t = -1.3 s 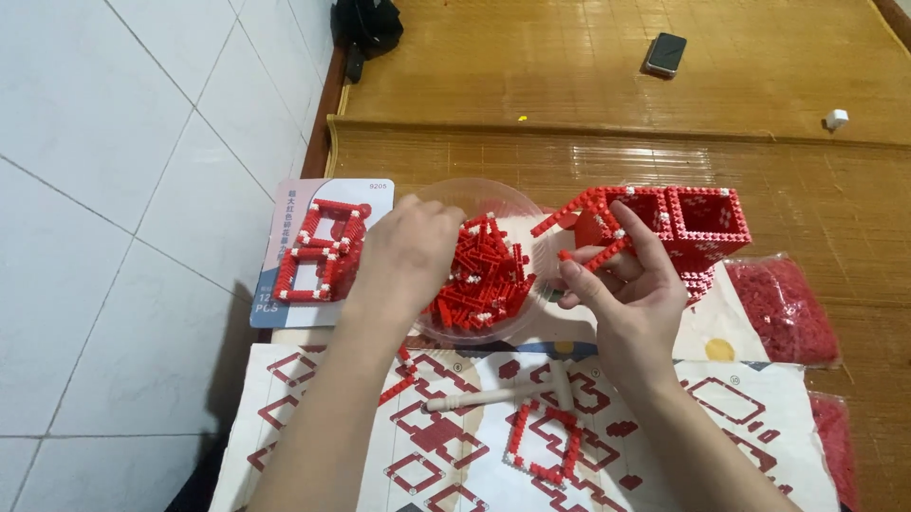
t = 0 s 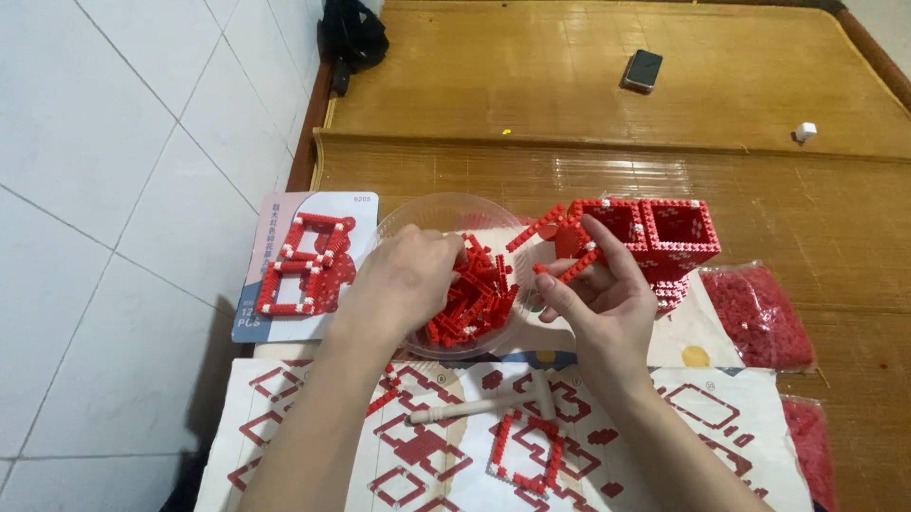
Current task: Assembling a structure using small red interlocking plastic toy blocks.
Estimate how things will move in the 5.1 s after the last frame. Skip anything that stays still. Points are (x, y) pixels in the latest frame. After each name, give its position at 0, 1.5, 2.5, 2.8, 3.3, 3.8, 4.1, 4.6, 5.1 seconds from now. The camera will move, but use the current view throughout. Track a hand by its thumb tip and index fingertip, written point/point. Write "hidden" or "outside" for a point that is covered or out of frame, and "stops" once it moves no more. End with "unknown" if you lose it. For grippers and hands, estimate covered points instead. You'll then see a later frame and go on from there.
red and white block frame with long bar: (564, 246) (557, 248) (558, 247) (560, 249) (582, 250) (592, 263) (594, 270) (578, 272) (576, 272)
small red block piece: hidden hidden hidden hidden (524, 277) (539, 272) (557, 277) (545, 274) (544, 276)
left hand: (448, 277)/(445, 279) (449, 278)/(450, 280) (445, 283)/(447, 281) (473, 268)/(487, 239) (516, 283)/(535, 268) (537, 280)/(538, 257) (550, 288)/(558, 268) (549, 283)/(553, 270) (547, 282)/(550, 277)
right hand: (538, 282)/(587, 218) (533, 287)/(581, 219) (534, 287)/(582, 219) (537, 288)/(588, 218) (547, 296)/(625, 223) (546, 307)/(643, 233) (548, 310)/(651, 245) (537, 312)/(630, 250) (538, 310)/(626, 246)

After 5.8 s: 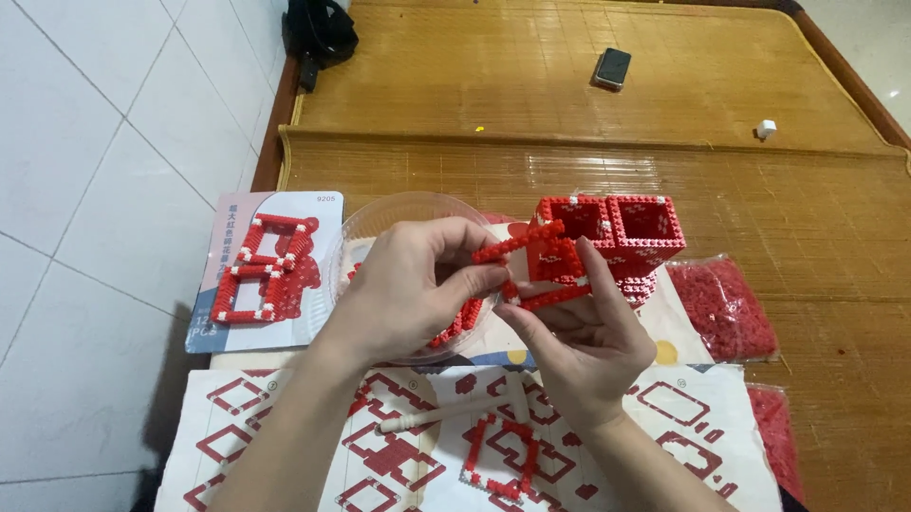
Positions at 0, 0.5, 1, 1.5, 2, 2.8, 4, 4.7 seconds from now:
red and white block frame with long bar: (537, 266) (537, 269) (537, 268) (559, 272) (565, 280) (566, 288) (559, 277) (563, 272)
small red block piece: (508, 276) (506, 278) (503, 283) (518, 289) (519, 295) (521, 305) (518, 288) (526, 286)
left hand: (509, 273)/(509, 272) (510, 283)/(516, 276) (503, 293)/(510, 279) (513, 296)/(533, 262) (515, 305)/(518, 286) (508, 312)/(518, 289) (513, 295)/(530, 280) (519, 288)/(526, 286)
right hand: (503, 309)/(588, 240) (506, 309)/(595, 240) (503, 311)/(591, 239) (516, 317)/(614, 240) (515, 326)/(629, 252) (519, 340)/(634, 259) (514, 327)/(622, 253) (517, 315)/(623, 246)

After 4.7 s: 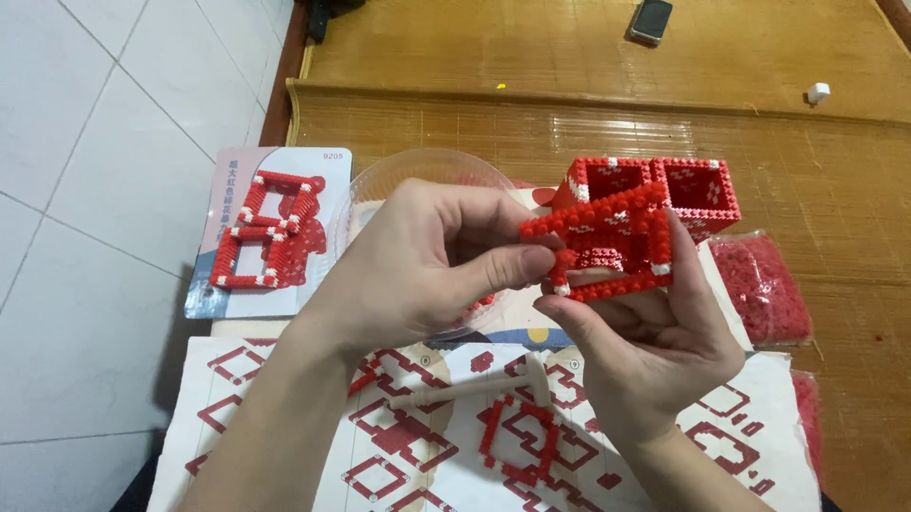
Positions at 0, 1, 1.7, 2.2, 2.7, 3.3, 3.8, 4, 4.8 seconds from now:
red and white block frame with long bar: (605, 245) (600, 246) (594, 265) (599, 249) (603, 240) (600, 236) (590, 281) (565, 313) (549, 339)
small red block piece: (564, 260) (561, 260) (557, 260) (553, 261) (560, 259) (568, 264) (575, 268) (579, 270) (573, 292)
left hand: (556, 263)/(562, 261) (553, 268)/(559, 253) (547, 286)/(542, 234) (556, 285)/(571, 231) (580, 286)/(563, 260) (577, 263)/(550, 257) (585, 274)/(564, 255) (586, 297)/(572, 260) (563, 304)/(564, 264)
right hand: (545, 292)/(677, 216) (543, 302)/(673, 220) (538, 309)/(665, 229) (550, 289)/(663, 214) (571, 277)/(674, 218) (573, 270)/(639, 209) (582, 267)/(623, 261) (569, 295)/(615, 303) (542, 420)/(624, 283)

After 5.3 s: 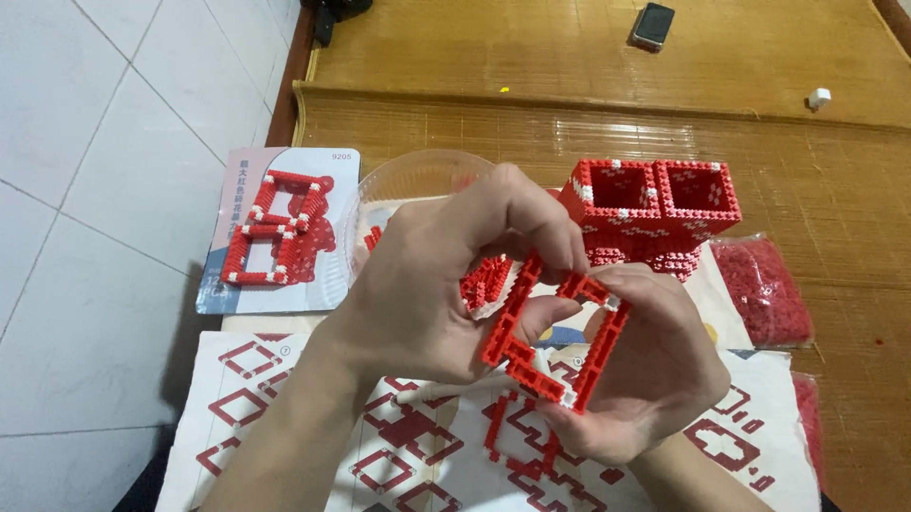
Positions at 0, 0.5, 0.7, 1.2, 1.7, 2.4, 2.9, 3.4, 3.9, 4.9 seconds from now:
red and white block frame with long bar: (557, 334) (560, 320) (600, 274) (576, 271) (551, 262) (556, 240) (629, 277) (633, 280) (619, 260) (598, 257)
small red block piece: (574, 286) (555, 278) hidden hidden hidden hidden (576, 298) (581, 300) (583, 284) hidden
left hand: (560, 296)/(558, 259) (555, 291)/(549, 250) (569, 301)/(559, 266) (552, 306)/(531, 284) (512, 290)/(519, 283) (516, 296)/(522, 278) (554, 311)/(580, 268) (563, 305)/(583, 278) (564, 290)/(579, 262) (550, 278)/(573, 202)
right hand: (557, 399)/(620, 283) (543, 386)/(607, 268) (574, 296)/(590, 270) (559, 297)/(557, 279) (537, 295)/(532, 281) (542, 275)/(535, 262) (595, 305)/(580, 289) (595, 308)/(574, 292) (591, 299)/(575, 287) (640, 252)/(623, 242)

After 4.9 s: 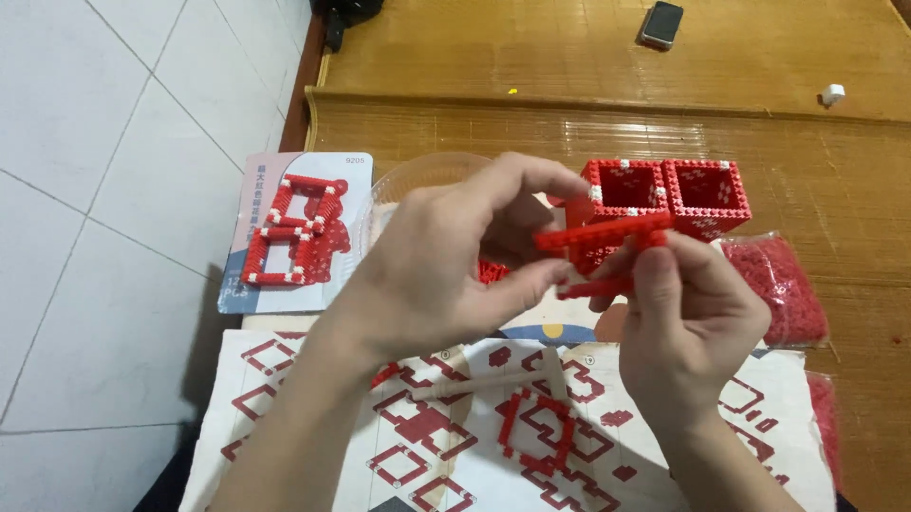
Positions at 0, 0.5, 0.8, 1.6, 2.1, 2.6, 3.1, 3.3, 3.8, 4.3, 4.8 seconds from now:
red and white block frame with long bar: (606, 255) (600, 268) (603, 271) (577, 285) (561, 287) (571, 277) (572, 282) (568, 284) (569, 297) (587, 283) (603, 256)
small red block piece: hidden hidden (566, 269) (552, 292) (533, 293) (543, 283) (540, 289) (534, 296) (544, 283) (555, 270) (566, 256)
short red block piece: hidden hidden hidden hidden hidden hidden hidden (470, 211) (521, 284) (534, 274) hidden
left hand: (559, 276)/(581, 202) (540, 268)/(555, 223) (422, 262)/(451, 258) (377, 234)/(405, 240) (407, 261)/(436, 270) (407, 252)/(434, 256) (407, 233)/(452, 223) (449, 221)/(486, 217) (521, 262)/(536, 235) (540, 279)/(533, 259) (401, 258)/(418, 272)
right hand: (648, 250)/(631, 240) (630, 273)/(588, 263) (632, 244)/(595, 219) (583, 246)/(565, 242) (567, 262)/(546, 246) (584, 257)/(554, 223) (584, 284)/(557, 220) (557, 329)/(555, 229) (532, 313)/(570, 238) (539, 310)/(595, 231) (578, 263)/(600, 236)

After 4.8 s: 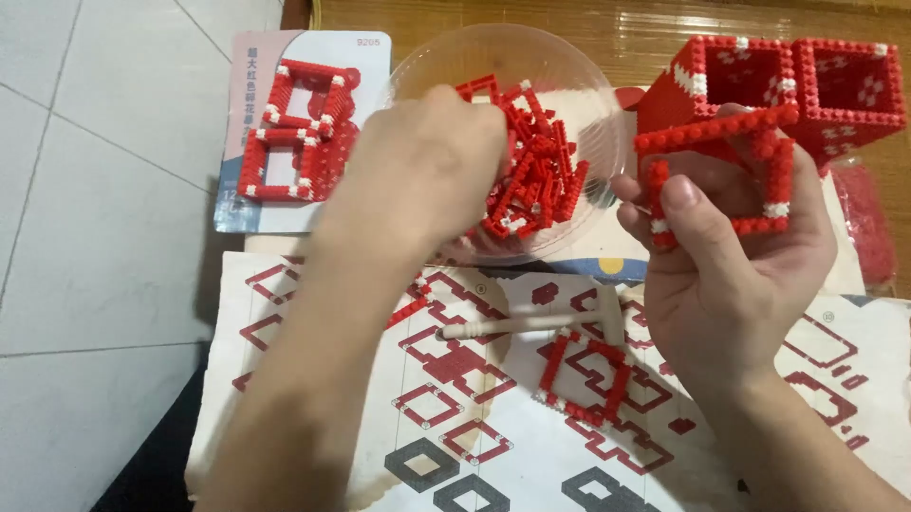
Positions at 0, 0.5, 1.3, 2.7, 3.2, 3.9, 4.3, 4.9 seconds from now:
red and white block frame with long bar: (716, 174) (699, 168) (681, 155) (848, 127) (726, 154) (686, 202) (699, 212) (748, 202)
clear plastic bowl of red blocks: (504, 145) (504, 145) (495, 176) (539, 195) (491, 180) stops
small red block piece: (659, 172) (641, 170) (627, 162) hidden hidden (623, 224) (624, 233) (666, 220)
left hand: (432, 170)/(451, 190) (456, 173)/(460, 201) (474, 231)/(506, 224) (537, 182)/(566, 189) (561, 176)/(591, 176) (564, 139)/(572, 151) (608, 202)/(621, 175) (612, 200)/(612, 122)
right hand: (678, 182)/(713, 145) (645, 191)/(702, 119) (633, 185)/(702, 104) (781, 142)/(789, 120) (689, 174)/(698, 144) (620, 243)/(794, 102) (629, 252)/(815, 126) (666, 235)/(856, 124)

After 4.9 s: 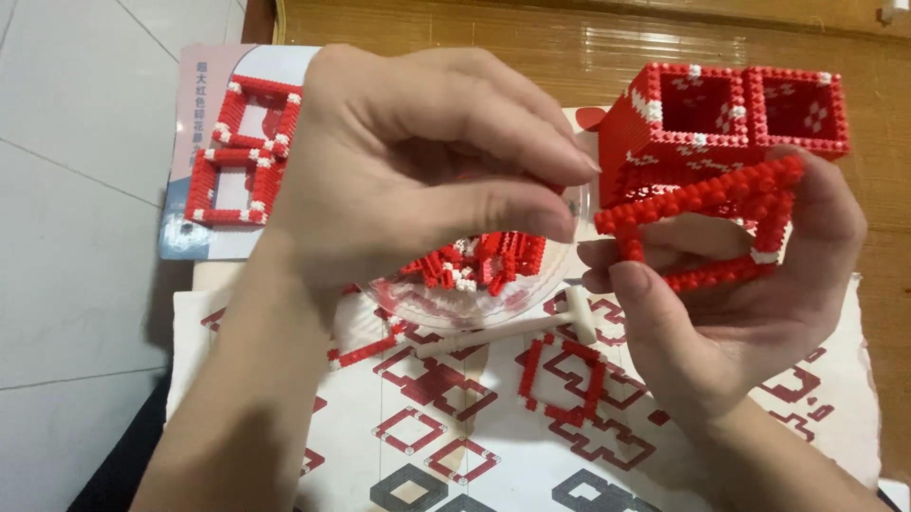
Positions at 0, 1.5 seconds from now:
red and white block frame with long bar: (700, 228) (742, 218)
small red block piece: (629, 243) (666, 245)
left hand: (580, 236)/(577, 164) (651, 236)/(665, 202)
right hand: (629, 257)/(789, 159) (677, 265)/(851, 141)

